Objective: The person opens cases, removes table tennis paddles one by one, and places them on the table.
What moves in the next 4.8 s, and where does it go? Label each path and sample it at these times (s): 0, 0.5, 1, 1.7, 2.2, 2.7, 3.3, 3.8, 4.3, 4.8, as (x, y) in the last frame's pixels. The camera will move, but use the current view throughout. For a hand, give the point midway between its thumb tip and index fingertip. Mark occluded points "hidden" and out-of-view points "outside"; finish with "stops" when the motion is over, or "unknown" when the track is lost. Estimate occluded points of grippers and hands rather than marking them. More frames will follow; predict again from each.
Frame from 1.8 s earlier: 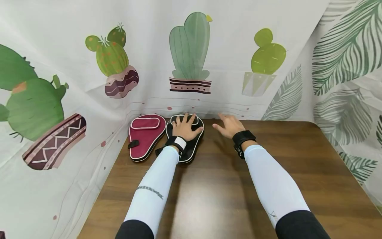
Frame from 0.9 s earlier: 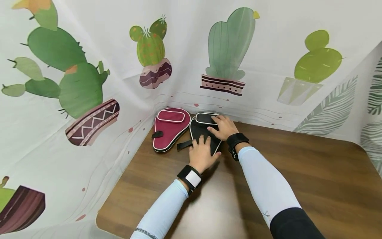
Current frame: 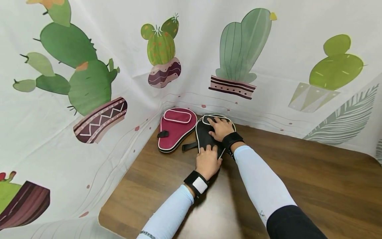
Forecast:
black paddle case with white trim: (214, 137) (214, 137) (218, 141) (229, 154) (239, 168) (245, 182) stops
left hand: (216, 153) (217, 153) (221, 157) (235, 174) (245, 195) (250, 215) (250, 212) (254, 210) stops
right hand: (206, 125) (206, 125) (210, 129) (222, 141) (231, 155) (237, 168) (238, 167) (226, 147) stops

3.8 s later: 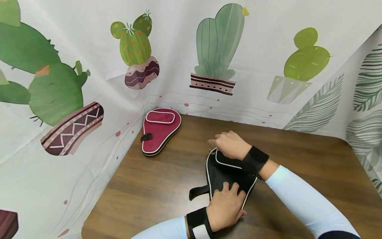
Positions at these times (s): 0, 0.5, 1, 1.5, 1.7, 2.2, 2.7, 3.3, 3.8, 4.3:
right hand: (210, 145) (206, 147) (208, 147) (208, 146) (209, 145) (210, 144) (215, 143) (221, 142) (229, 143) (233, 144)

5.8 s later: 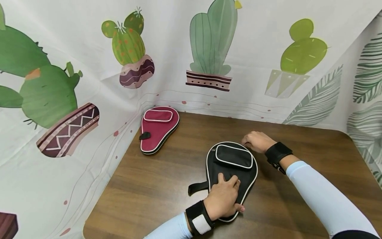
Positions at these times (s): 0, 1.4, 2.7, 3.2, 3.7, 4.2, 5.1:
black paddle case with white trim: (230, 176) (231, 177) (229, 184) stops
left hand: (238, 194) (238, 179) (231, 176) stops
right hand: (242, 147) (244, 149) (220, 147) (220, 147) (222, 148) (225, 148) (232, 150)

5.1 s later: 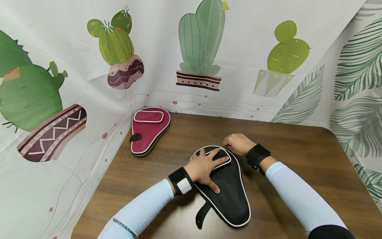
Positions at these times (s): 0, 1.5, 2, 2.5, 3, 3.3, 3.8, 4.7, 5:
left hand: (222, 173) (222, 173) (226, 174) (223, 176) (223, 192) (224, 192) unknown
right hand: (223, 149) (233, 155) (230, 153) (218, 153) (217, 152) (214, 153) (217, 153) (223, 155) (223, 156)

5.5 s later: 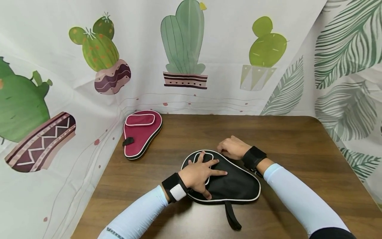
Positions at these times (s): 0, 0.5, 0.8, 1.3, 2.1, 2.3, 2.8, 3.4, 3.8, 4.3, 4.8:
black paddle case with white trim: (217, 178) (217, 178) (217, 178) (217, 178) (217, 180) (215, 183) (214, 188) stops
right hand: (218, 155) (224, 157) (225, 159) (230, 161) (232, 163) (227, 162) (219, 160) (211, 162) (211, 162) (216, 160) (222, 157)

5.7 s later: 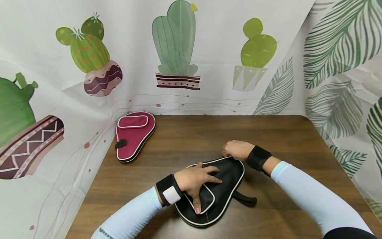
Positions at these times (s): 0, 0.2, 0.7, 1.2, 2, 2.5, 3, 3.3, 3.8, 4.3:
black paddle case with white trim: (208, 191) (208, 191) (209, 190) (210, 194) (214, 198) stops
left hand: (208, 196) (208, 196) (209, 196) (214, 199) (217, 183) stops
right hand: (225, 155) (227, 154) (232, 155) (228, 154) (209, 154) (208, 154) (210, 153) (215, 153) (227, 154) (231, 160)

